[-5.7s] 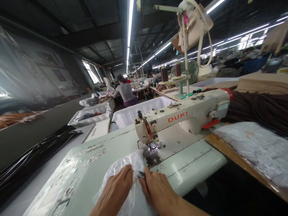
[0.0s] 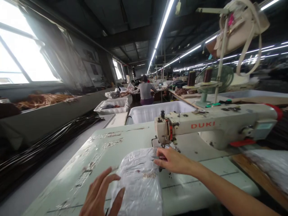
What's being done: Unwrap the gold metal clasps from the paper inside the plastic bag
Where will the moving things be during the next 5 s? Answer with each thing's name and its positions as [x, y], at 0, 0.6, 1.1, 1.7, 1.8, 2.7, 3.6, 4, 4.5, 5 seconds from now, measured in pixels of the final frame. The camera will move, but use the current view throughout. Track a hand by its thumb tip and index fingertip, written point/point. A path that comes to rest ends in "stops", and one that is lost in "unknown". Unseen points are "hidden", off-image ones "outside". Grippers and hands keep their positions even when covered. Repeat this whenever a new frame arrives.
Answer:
clear plastic bag of wrapped clasps: [139, 182] [144, 179] [142, 180] [140, 186] [139, 187] [136, 187] [134, 184] [136, 189] [135, 195] [136, 195]
black thread snips: hidden [161, 164] [155, 172] hidden hidden [146, 189] [128, 198] [123, 167] [121, 173] hidden
torn scrap of clear plastic: hidden hidden hidden hidden hidden [131, 175] [103, 180] [101, 183] [89, 197] outside
left hand: [127, 187]/[124, 173] [153, 174]/[152, 182] [154, 174]/[153, 182] [143, 182]/[144, 189] [143, 181]/[144, 189] [133, 173]/[131, 183] [107, 167]/[107, 172] [105, 167]/[104, 175] [95, 184]/[92, 196] [92, 199]/[88, 206]
right hand: [155, 162]/[160, 160] [162, 170]/[164, 164] [156, 177]/[160, 167] [150, 207]/[158, 193] [148, 208]/[157, 194] [143, 196]/[150, 194] [126, 202]/[132, 201] [123, 174]/[128, 166] [120, 182]/[128, 173] [119, 187]/[127, 178]

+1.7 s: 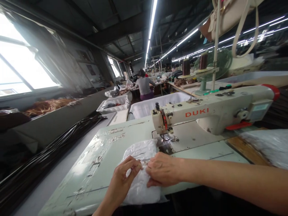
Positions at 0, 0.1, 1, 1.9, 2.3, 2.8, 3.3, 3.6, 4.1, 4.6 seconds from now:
clear plastic bag of wrapped clasps: [140, 171] [139, 172] [137, 173] [137, 171] [139, 174] [138, 180] [139, 180] [139, 177] stops
black thread snips: hidden hidden [144, 173] [130, 181] [125, 157] [122, 162] hidden hidden hidden hidden
torn scrap of clear plastic: hidden hidden [129, 162] [105, 167] [103, 169] [93, 180] [91, 196] [92, 191] [87, 184] [82, 180]
left hand: [141, 166]/[142, 172] [140, 166]/[142, 172] [130, 159]/[130, 168] [108, 157]/[108, 161] [106, 157]/[106, 163] [98, 170]/[97, 180] [96, 181]/[94, 187] [99, 178]/[95, 184] [88, 166]/[82, 181] [85, 158]/[77, 173]
right hand: [148, 186]/[156, 175] [147, 187]/[155, 176] [142, 178]/[149, 177] [128, 183]/[133, 183] [124, 162]/[129, 156] [121, 168]/[129, 161] [121, 173]/[128, 165] [115, 182]/[122, 174] [114, 194]/[125, 183] [113, 178]/[123, 171]

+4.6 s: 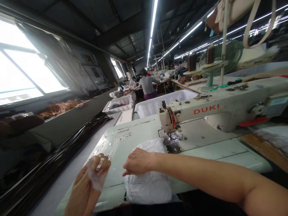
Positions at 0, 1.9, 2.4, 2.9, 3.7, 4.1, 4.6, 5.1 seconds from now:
clear plastic bag of wrapped clasps: [148, 174] [146, 154] [150, 166] [154, 159] [151, 156] stops
white wrapping paper sheet: hidden hidden hidden hidden [150, 153] [148, 147] [142, 141] [140, 140]

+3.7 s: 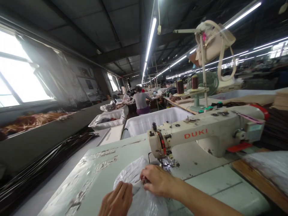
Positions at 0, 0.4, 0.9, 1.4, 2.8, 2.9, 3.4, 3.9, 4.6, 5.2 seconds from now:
clear plastic bag of wrapped clasps: [139, 191] [140, 192] [139, 196] [139, 195] [139, 204] stops
white wrapping paper sheet: [136, 190] [135, 180] [128, 172] [126, 171] [130, 172] [130, 171] [129, 174] [130, 175] [132, 176] [141, 170]
bunch of gold metal clasps: hidden hidden [139, 183] [139, 183] [137, 183] [137, 182] [135, 184] [141, 181] [138, 189] [137, 189]
left hand: [128, 190]/[133, 189] [123, 178]/[131, 173] [105, 170]/[114, 162] [101, 172]/[110, 163] [119, 165]/[120, 170] [120, 165]/[120, 169] [116, 166]/[114, 171] [118, 165]/[121, 168] [123, 165]/[124, 171] [133, 175]/[136, 168]
right hand: [146, 188]/[143, 181] [146, 186]/[141, 177] [144, 185]/[142, 180] [143, 182]/[142, 182] [138, 169]/[140, 166] [138, 168]/[140, 161] [151, 178]/[150, 169] [155, 168]/[150, 162] [147, 168]/[139, 161] [150, 166]/[141, 156]

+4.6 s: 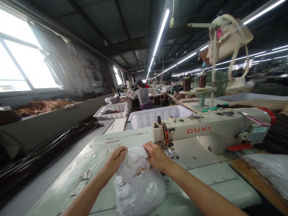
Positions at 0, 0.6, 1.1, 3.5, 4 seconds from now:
white wrapping paper sheet: [135, 161] [143, 157] [139, 155] [134, 148] [132, 143]
bunch of gold metal clasps: [140, 172] [139, 173] [135, 173] [129, 180] [129, 180]
left hand: [128, 150]/[128, 156] [135, 161]/[138, 155] [129, 153]/[128, 149] [123, 141]/[128, 144] [121, 141]/[126, 139]

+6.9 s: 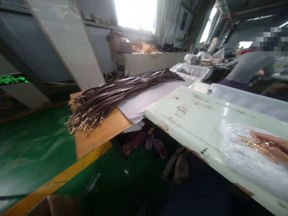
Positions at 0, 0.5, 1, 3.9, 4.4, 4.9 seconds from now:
clear plastic bag of wrapped clasps: [254, 157] [254, 157] [254, 157] [270, 151] [270, 152] outside
white wrapping paper sheet: [250, 153] [250, 153] [250, 153] [258, 134] [269, 127] [275, 129]

